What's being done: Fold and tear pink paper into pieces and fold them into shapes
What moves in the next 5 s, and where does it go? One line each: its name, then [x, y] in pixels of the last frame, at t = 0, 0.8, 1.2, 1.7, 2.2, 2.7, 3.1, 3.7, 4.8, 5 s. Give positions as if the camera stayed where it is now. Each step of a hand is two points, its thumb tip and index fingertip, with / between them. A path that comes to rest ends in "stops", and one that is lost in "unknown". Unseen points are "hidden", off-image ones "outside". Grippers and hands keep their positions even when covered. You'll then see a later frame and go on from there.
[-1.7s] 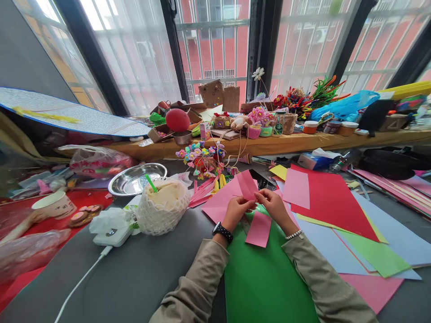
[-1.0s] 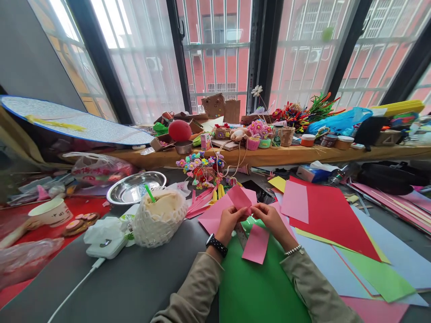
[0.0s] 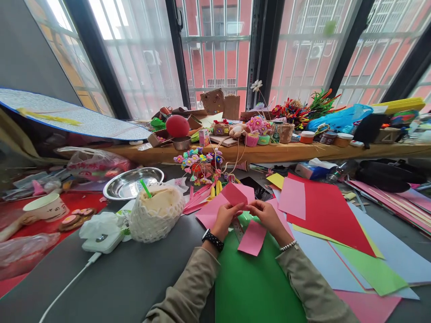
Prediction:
creased pink paper piece: [235, 196] [236, 195] [234, 197] [240, 198] [236, 196] [235, 197] [234, 197] [240, 199] [247, 215] [246, 216]
left hand: [245, 204]/[244, 204] [246, 205]/[245, 207] [244, 203]/[241, 208] [250, 209]/[247, 213] [246, 206]/[244, 210] [245, 205]/[239, 209] [243, 203]/[240, 206] [248, 209]/[244, 212] [247, 205]/[246, 206] [245, 203]/[244, 206]
right hand: [247, 206]/[247, 210] [246, 208]/[247, 215] [249, 205]/[249, 215] [253, 201]/[253, 210] [245, 212]/[245, 217] [246, 211]/[244, 214] [245, 212]/[243, 213] [250, 203]/[250, 211] [251, 204]/[249, 201] [251, 205]/[246, 201]

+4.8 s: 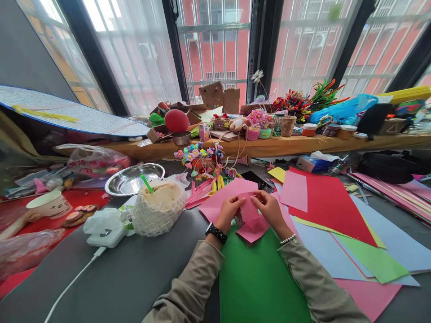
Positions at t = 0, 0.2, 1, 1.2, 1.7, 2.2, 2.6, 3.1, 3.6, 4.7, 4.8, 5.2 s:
left hand: [248, 198]/[248, 200] [246, 197]/[246, 200] [243, 194]/[243, 199] [243, 195]/[243, 200] [245, 196]/[244, 201] [246, 198]/[247, 203] [247, 200]/[245, 196] stops
right hand: [252, 197]/[251, 195] [252, 198]/[248, 195] [252, 202]/[243, 197] [251, 202]/[243, 198] [253, 195]/[249, 198] [249, 201]/[248, 203] [252, 198]/[252, 202] [250, 201]/[248, 202] [250, 202]/[248, 203] stops

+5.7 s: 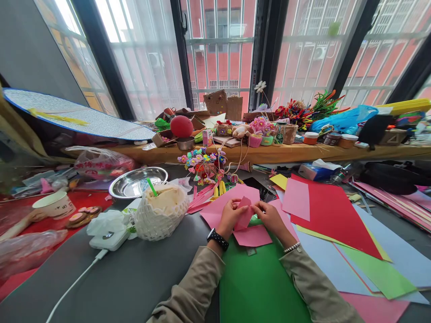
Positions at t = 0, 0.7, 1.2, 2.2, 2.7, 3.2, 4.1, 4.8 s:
creased pink paper piece: [244, 214] [247, 217] [246, 216] [248, 216] [245, 197] [244, 194] [248, 196] [248, 196]
left hand: [249, 207]/[241, 201] [252, 210]/[243, 203] [252, 209]/[243, 202] [253, 210]/[245, 203] [251, 206]/[248, 207] [245, 201]/[245, 203] stops
right hand: [253, 206]/[254, 213] [253, 206]/[254, 211] [253, 206]/[255, 212] [254, 205]/[256, 208] [256, 202]/[257, 206] [252, 205]/[250, 209] [251, 207]/[250, 207] [255, 207]/[249, 203]

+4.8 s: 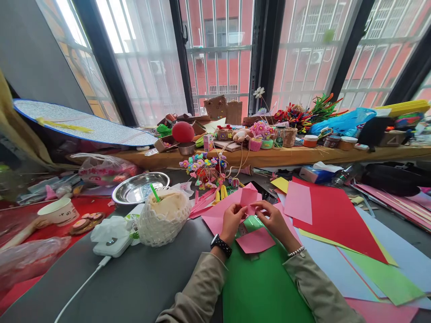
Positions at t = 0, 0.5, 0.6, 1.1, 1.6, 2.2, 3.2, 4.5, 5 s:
left hand: [248, 207]/[245, 208] [250, 208]/[247, 209] [249, 208]/[247, 208] [251, 208]/[247, 207] [254, 210]/[248, 207] [254, 211]/[248, 208] [255, 212]/[249, 210] [250, 208]/[242, 203] [250, 207]/[241, 203]
right hand: [257, 211]/[250, 207] [255, 213]/[252, 211] [255, 214]/[252, 212] [255, 209]/[253, 211] [256, 208]/[254, 209] [255, 207]/[258, 204] [255, 208]/[256, 213] [248, 214]/[250, 222] [248, 216]/[253, 223]

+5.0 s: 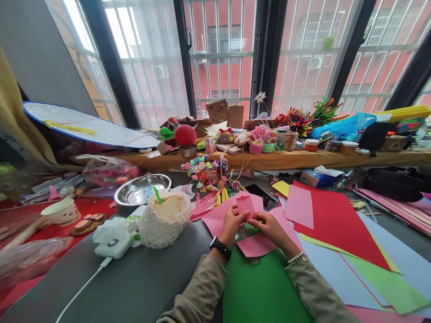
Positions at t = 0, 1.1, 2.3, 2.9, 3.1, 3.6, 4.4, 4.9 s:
creased pink paper piece: [245, 206] [247, 208] [248, 211] [252, 212] [251, 213] [252, 214] [252, 217] [252, 218]
left hand: [251, 211]/[242, 207] [252, 212]/[241, 207] [243, 206]/[244, 206] [248, 212]/[247, 206] [247, 213]/[247, 207] [249, 209]/[248, 208] [250, 211]/[247, 209] [253, 214]/[250, 212]
right hand: [249, 220]/[254, 227] [258, 209]/[256, 219] [258, 210]/[258, 209] [261, 211]/[258, 207] [261, 211]/[256, 208] [261, 212]/[254, 209] [257, 211]/[253, 211] [256, 212]/[253, 212]

